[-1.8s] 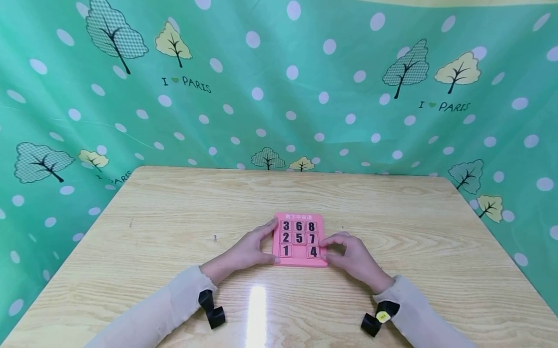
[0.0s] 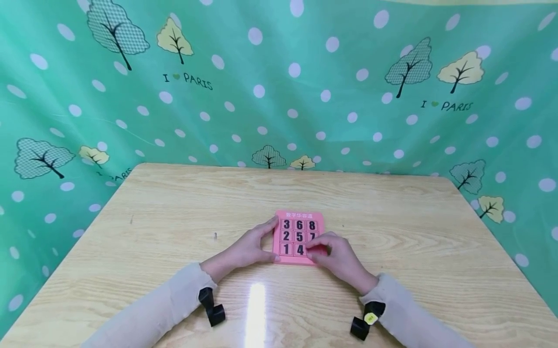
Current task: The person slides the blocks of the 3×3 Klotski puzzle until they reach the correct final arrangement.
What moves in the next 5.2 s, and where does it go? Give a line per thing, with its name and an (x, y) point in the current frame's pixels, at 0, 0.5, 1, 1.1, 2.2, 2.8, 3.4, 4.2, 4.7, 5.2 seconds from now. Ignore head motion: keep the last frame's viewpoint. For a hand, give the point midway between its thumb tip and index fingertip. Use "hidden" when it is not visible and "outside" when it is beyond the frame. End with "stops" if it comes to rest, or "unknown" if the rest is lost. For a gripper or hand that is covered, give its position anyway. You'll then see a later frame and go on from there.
pink number 7 tile: (313, 236) (313, 236) (313, 236) (313, 236) (313, 240) (313, 247) stops
right hand: (305, 254) (305, 250) (314, 239) (314, 239) (315, 242) (316, 250) (317, 253) (314, 229) (316, 227) (315, 232)

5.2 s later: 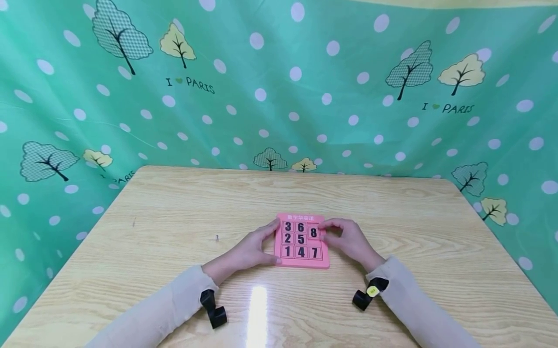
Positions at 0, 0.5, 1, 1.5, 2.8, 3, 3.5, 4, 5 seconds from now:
pink number 6 tile: (301, 227) (301, 227) (301, 227) (301, 227) (301, 227) (301, 227) (306, 227) (312, 228) (313, 227)
right hand: (317, 234) (317, 241) (315, 233) (299, 227) (292, 227) (293, 228) (297, 228) (304, 229) (295, 227)

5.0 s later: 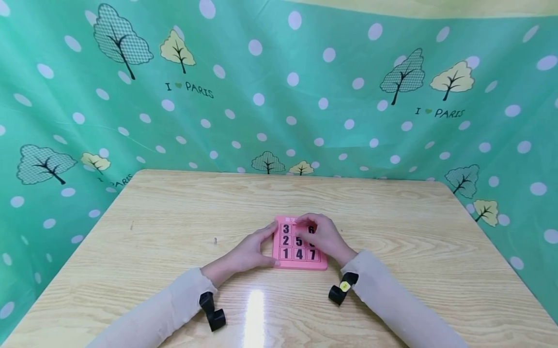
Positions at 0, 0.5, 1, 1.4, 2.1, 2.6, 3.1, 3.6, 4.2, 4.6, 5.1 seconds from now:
pink number 3 tile: (286, 229) (286, 229) (286, 229) (286, 228) (286, 229) (288, 228) (293, 228) (298, 229) stops
right hand: (293, 229) (284, 228) (277, 228) (277, 229) (276, 228) (278, 228) (284, 229) (289, 229) (290, 231) (289, 239) (288, 241)

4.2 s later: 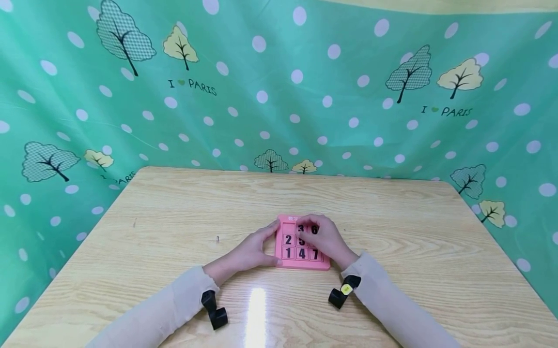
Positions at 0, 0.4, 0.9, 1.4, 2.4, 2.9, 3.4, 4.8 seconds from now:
pink number 2 tile: (289, 240) (289, 240) (289, 240) (289, 239) (289, 238) (288, 235) (288, 232) (289, 228)
right hand: (293, 230) (291, 238) (291, 240) (291, 240) (290, 240) (290, 237) (289, 233) (291, 249)

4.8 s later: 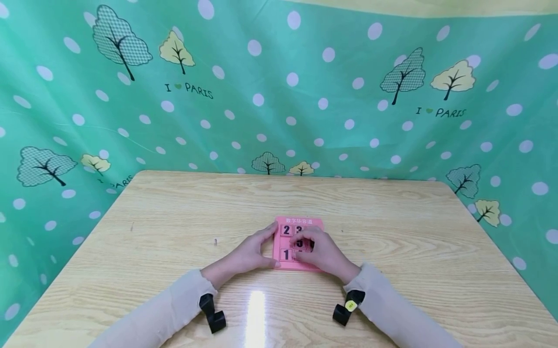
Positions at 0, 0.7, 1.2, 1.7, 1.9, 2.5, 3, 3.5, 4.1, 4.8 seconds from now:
pink number 1 tile: (286, 254) (286, 254) (286, 247) (287, 242) stops
right hand: (288, 251) (286, 257) (285, 249) (285, 242) (285, 242) (290, 246) (301, 255) (304, 257) (302, 258) (297, 258)

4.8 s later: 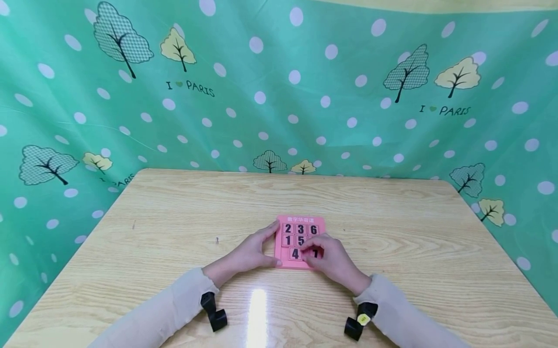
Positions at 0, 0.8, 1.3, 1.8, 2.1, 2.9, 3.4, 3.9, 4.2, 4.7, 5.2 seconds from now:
pink number 7 tile: (316, 254) (316, 254) (316, 254) (316, 254) (315, 255) (314, 254) (306, 254) (301, 254) stops
right hand: (299, 257) (292, 257) (303, 256) (314, 258) (316, 257) (319, 259) (310, 258) (306, 258) (312, 250) (317, 243) (318, 243)

